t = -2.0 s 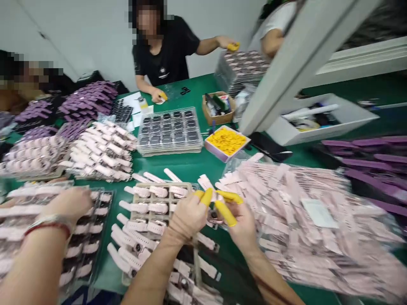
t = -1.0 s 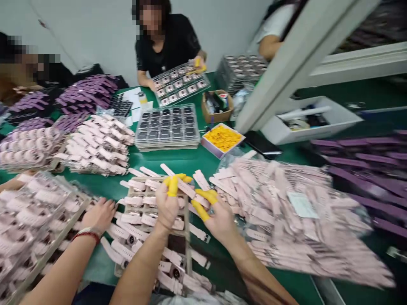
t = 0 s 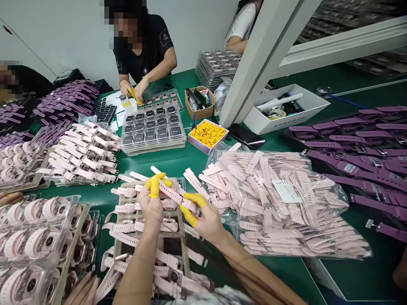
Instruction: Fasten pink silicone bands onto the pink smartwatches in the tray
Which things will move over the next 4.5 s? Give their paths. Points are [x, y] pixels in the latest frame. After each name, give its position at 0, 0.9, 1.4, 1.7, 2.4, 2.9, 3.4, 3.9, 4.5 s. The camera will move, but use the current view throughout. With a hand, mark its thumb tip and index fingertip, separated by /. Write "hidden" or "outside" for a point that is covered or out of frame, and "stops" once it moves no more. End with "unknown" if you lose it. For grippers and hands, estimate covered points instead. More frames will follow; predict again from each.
left hand: [157, 178]/[163, 176] [160, 178]/[166, 176] [163, 178]/[169, 176] [176, 189]/[179, 176] [188, 200]/[187, 182] [189, 201]/[187, 206] [184, 197]/[179, 203] [187, 197]/[183, 202] [192, 204]/[186, 212]
right hand: [185, 205]/[183, 199] [185, 205]/[183, 198] [185, 207]/[181, 203] [188, 203]/[184, 200] [198, 204]/[191, 195] [191, 209]/[190, 201] [192, 210]/[191, 200] [191, 208]/[188, 194] [192, 210]/[187, 198]

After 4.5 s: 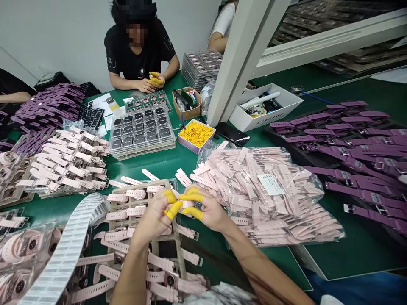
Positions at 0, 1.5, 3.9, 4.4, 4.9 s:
pink smartwatch with silicone band: [184, 204] [182, 207] [170, 252] stops
pink smartwatch with silicone band: hidden hidden hidden [163, 271] [175, 235]
left hand: [183, 206]/[178, 214] [189, 212]/[176, 200] unknown
right hand: [183, 212]/[178, 200] [185, 217]/[179, 205] [173, 284]/[166, 256] [188, 267]/[181, 266] [232, 297]/[224, 279]

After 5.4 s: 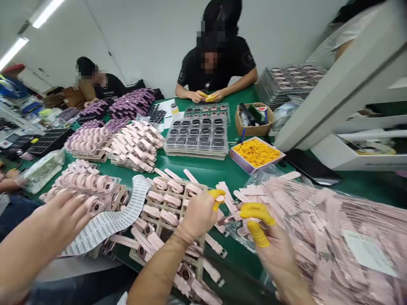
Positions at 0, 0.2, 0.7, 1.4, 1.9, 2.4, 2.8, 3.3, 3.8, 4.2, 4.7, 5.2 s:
pink smartwatch with silicone band: [233, 220] [227, 219] [232, 219] [239, 218] [233, 216] [230, 213] [229, 215] [230, 215] [237, 215] [229, 213] [231, 213] [232, 216]
left hand: [214, 203]/[224, 199] [211, 208]/[225, 199] [211, 210]/[224, 206] [229, 226]/[234, 208] [226, 209]/[229, 205] [203, 183]/[198, 186] [201, 182]/[196, 185] [203, 183]/[198, 185] [231, 217]/[238, 205] [220, 202]/[220, 190] [222, 204]/[220, 213] [227, 207]/[220, 214]
right hand: [243, 221]/[238, 216] [251, 216]/[238, 215] [235, 213]/[227, 205] [231, 214]/[235, 207] [231, 213]/[230, 204] [223, 215]/[222, 206] [222, 216]/[222, 208] [222, 219]/[219, 213] [246, 212]/[245, 206] [234, 221]/[227, 211] [233, 221]/[229, 208] [232, 222]/[230, 208]

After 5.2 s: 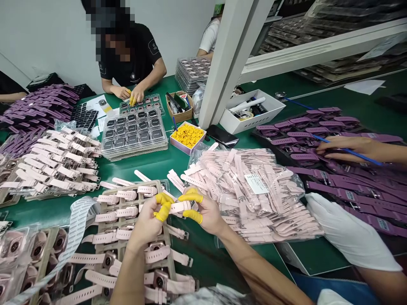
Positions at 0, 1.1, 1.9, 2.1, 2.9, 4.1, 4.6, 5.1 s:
pink smartwatch with silicone band: [181, 208] [184, 215] [178, 217] [180, 216] [125, 265] [124, 262] stops
pink smartwatch with silicone band: [109, 260] [109, 260] [109, 260] [109, 260] hidden hidden outside [141, 277]
left hand: [174, 203]/[172, 211] [188, 217]/[177, 207] [187, 219]/[172, 210] [187, 221]/[175, 210] [117, 261]/[128, 253] [91, 256]/[87, 255] [82, 297]/[89, 285] [53, 282]/[75, 276]
right hand: [182, 215]/[178, 201] [188, 223]/[182, 212] [182, 226]/[177, 215] [181, 223]/[178, 214] [181, 234]/[175, 208] [178, 231]/[171, 214] [179, 231]/[174, 215] [176, 279]/[154, 245]

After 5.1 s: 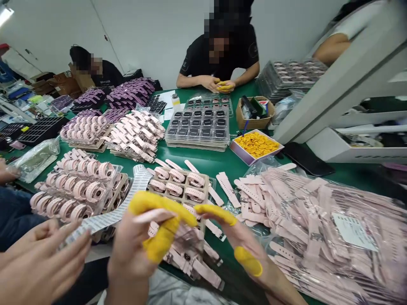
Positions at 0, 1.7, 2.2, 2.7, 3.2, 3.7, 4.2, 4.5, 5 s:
pink smartwatch with silicone band: [181, 233] [237, 207] [237, 208] [235, 207] [237, 201] [221, 193] [225, 198] [226, 200] [226, 201]
left hand: [134, 197]/[141, 204] [221, 199]/[233, 194] [223, 200]/[238, 195] [225, 196]/[235, 192] [227, 208]/[237, 190] [216, 187]/[228, 183] [196, 169]/[201, 172] [197, 169]/[202, 173] [196, 168]/[198, 174]
right hand: [225, 245]/[206, 213] [250, 197]/[241, 191] [252, 195]/[248, 193] [241, 194]/[242, 191] [228, 199]/[230, 191] [219, 200]/[217, 187] [219, 201]/[217, 189] [220, 202]/[219, 193] [218, 202]/[220, 193]

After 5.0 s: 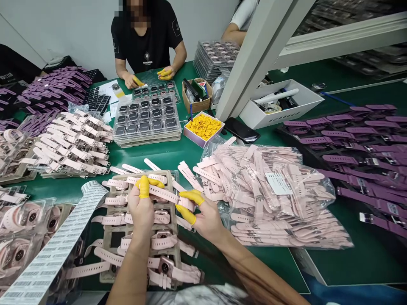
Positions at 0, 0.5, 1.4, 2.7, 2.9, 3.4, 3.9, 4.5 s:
pink smartwatch with silicone band: [186, 203] [185, 205] [182, 203] [190, 203] [188, 200] [191, 202] stops
left hand: [146, 178]/[153, 182] [156, 179]/[164, 182] [173, 195]/[171, 181] [186, 201]/[183, 206] [182, 196]/[178, 202] [185, 200]/[180, 206] stops
right hand: [180, 205]/[179, 196] [180, 208]/[175, 203] [189, 207]/[185, 200] [191, 213]/[185, 197] [191, 209]/[187, 190] [191, 209]/[187, 197] [194, 208]/[190, 196] [188, 207]/[186, 197]

